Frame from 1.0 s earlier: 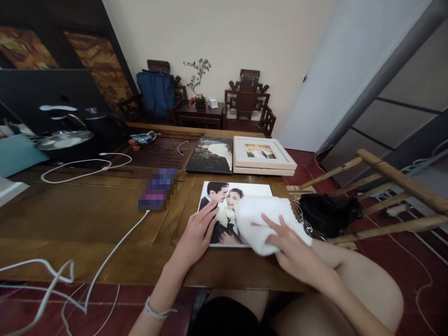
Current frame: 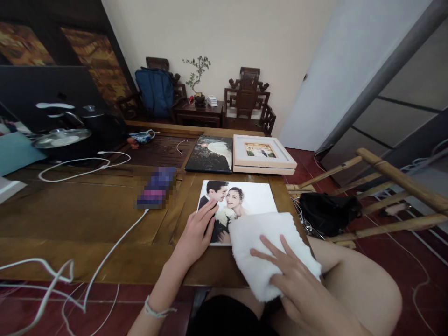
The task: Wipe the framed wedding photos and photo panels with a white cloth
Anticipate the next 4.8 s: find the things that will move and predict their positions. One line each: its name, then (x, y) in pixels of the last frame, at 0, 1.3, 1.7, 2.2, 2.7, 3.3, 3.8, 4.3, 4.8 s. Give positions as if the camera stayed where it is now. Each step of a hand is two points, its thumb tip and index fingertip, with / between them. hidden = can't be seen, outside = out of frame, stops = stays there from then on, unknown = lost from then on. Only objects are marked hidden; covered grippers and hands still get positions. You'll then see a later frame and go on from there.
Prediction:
white cloth: (272, 250) (264, 229) (257, 185) (268, 243) (263, 193) (272, 246) (261, 184) (274, 242) (265, 193)
right hand: (294, 292)/(271, 295) (281, 260)/(258, 261) (256, 200)/(245, 197) (281, 280)/(265, 284) (264, 207)/(253, 202) (290, 286)/(274, 287) (260, 197)/(249, 192) (292, 282)/(276, 283) (264, 210)/(254, 206)

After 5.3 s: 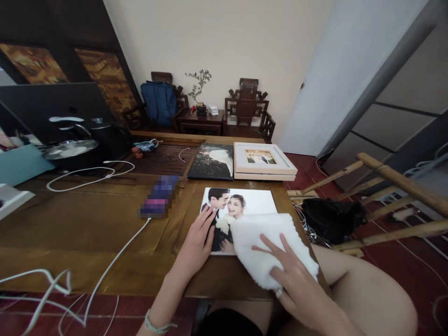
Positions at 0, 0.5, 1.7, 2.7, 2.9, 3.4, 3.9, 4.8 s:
white cloth: (270, 248) (261, 197) (277, 254) (277, 249) (270, 220) (274, 221) (269, 210) (266, 203)
right hand: (288, 288)/(270, 286) (263, 213)/(250, 207) (294, 299)/(277, 298) (298, 292)/(273, 286) (278, 244)/(262, 238) (278, 248)/(265, 246) (276, 229)/(264, 227) (270, 221)/(258, 217)

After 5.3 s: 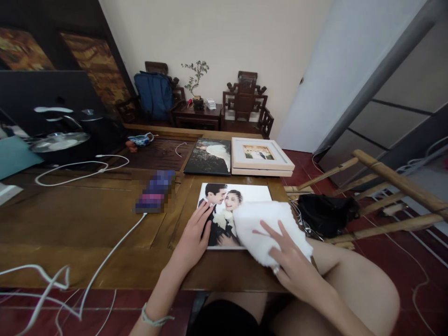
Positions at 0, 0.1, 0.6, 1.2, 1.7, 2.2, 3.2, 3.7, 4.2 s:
white cloth: (270, 231) (271, 246) (259, 184) (272, 253) (253, 183) (259, 248) (248, 222) (259, 221) (227, 219)
right hand: (284, 264)/(267, 264) (289, 285)/(272, 286) (256, 191)/(252, 193) (292, 296)/(263, 284) (250, 193)/(243, 194) (269, 289)/(246, 284) (251, 250)/(231, 240) (266, 247)/(249, 239) (224, 250)/(209, 246)

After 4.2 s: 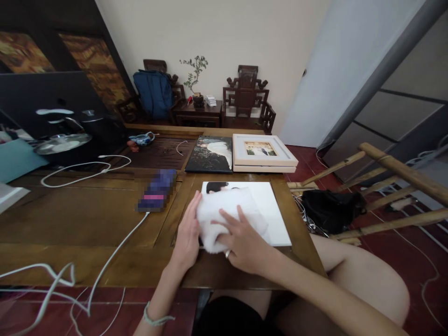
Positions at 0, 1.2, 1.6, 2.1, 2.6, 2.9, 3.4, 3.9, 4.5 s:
white cloth: (229, 217) (257, 190) (276, 243) (267, 197) (265, 189) (272, 209) (261, 182) (275, 242) (264, 182)
left hand: (196, 219)/(201, 196) (212, 221)/(220, 208) stops
right hand: (227, 249)/(211, 244) (253, 201)/(240, 196) (289, 280)/(268, 273) (265, 211)/(255, 210) (263, 203)/(252, 199) (272, 228)/(259, 224) (257, 192)/(248, 190) (288, 280)/(270, 277) (259, 189)/(254, 190)

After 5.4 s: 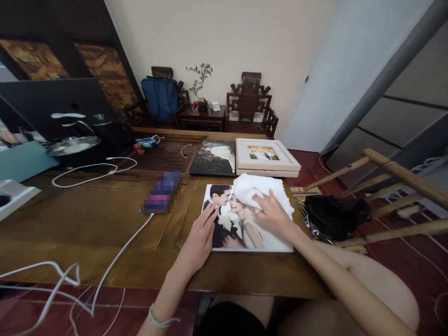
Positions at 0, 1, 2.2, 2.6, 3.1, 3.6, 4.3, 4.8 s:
white cloth: (262, 194) (274, 206) (229, 189) (259, 188) (274, 252) (266, 187) (270, 240) (265, 192)
right hand: (258, 209)/(245, 201) (270, 222)/(258, 216) (223, 204)/(214, 199) (257, 199)/(247, 198) (295, 296)/(276, 297) (261, 199)/(251, 193) (281, 274)/(265, 273) (263, 206)/(251, 201)

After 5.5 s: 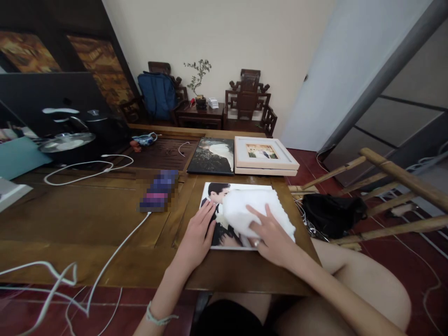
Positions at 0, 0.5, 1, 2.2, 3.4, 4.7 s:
white cloth: (255, 214) (251, 210) (264, 213) (228, 191) (265, 191) (267, 208)
left hand: (214, 222)/(219, 204) (213, 222)/(218, 204) (213, 222)/(219, 204) (218, 227)/(224, 213) (217, 226)/(222, 208) (216, 225)/(221, 208)
right hand: (259, 238)/(243, 231) (249, 235)/(234, 226) (268, 238)/(250, 228) (216, 200)/(217, 203) (261, 198)/(258, 202) (266, 229)/(255, 225)

